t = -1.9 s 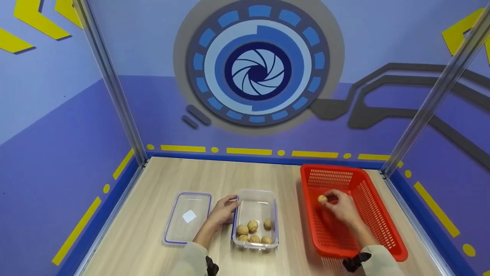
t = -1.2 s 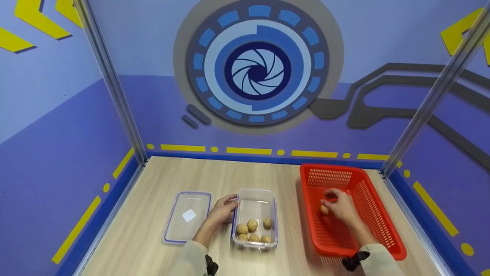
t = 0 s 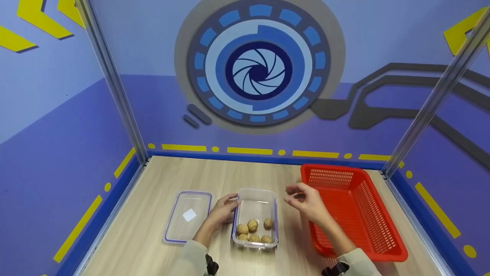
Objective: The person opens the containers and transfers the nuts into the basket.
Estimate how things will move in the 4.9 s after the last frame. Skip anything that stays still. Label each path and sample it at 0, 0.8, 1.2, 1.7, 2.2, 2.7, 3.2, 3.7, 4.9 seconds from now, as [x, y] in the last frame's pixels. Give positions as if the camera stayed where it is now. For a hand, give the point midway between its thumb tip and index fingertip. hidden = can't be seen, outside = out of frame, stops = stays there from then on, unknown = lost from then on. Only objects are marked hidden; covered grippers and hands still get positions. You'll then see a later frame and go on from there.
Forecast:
right hand: [288, 197] [263, 210] [258, 211] [255, 215] [255, 219] [254, 222] [253, 224] stops

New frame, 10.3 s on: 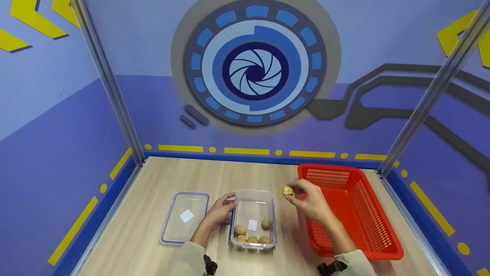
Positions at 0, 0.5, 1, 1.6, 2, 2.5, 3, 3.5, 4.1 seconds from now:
walnut: [288, 191] [302, 185] [322, 187] [328, 193] [327, 197] [326, 200] [326, 201] [325, 201] [328, 208]
right hand: [288, 194] [303, 189] [323, 189] [329, 194] [328, 199] [328, 202] [328, 203] [329, 201] [323, 192]

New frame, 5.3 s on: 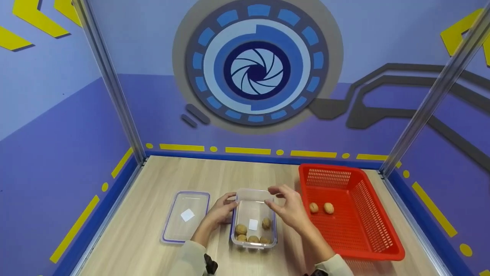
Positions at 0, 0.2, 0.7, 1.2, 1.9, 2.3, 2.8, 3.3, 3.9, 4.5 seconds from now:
right hand: [270, 198] [261, 203] [251, 209] [246, 215] [243, 222] [242, 224] [241, 226] [241, 227] stops

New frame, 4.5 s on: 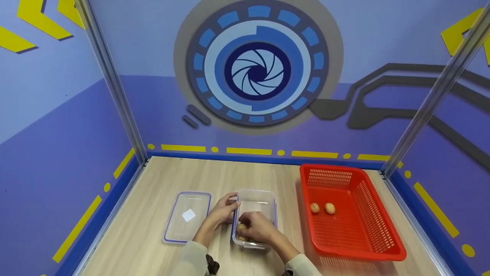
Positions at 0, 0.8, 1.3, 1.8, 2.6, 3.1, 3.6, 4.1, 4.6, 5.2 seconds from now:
walnut: [241, 228] [241, 227] [246, 219] [256, 211] [279, 192] [301, 187] [318, 186] [325, 191] [325, 195] [324, 201]
right hand: [243, 230] [243, 226] [247, 220] [257, 214] [280, 195] [303, 190] [320, 189] [328, 192] [327, 197] [326, 203]

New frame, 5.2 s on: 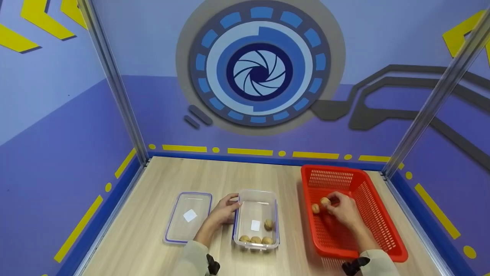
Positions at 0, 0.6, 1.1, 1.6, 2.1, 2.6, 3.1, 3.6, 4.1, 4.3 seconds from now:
right hand: [328, 204] [328, 204] [327, 201] [321, 193] [301, 192] [282, 201] [269, 211] [265, 218] [268, 221] [268, 222]

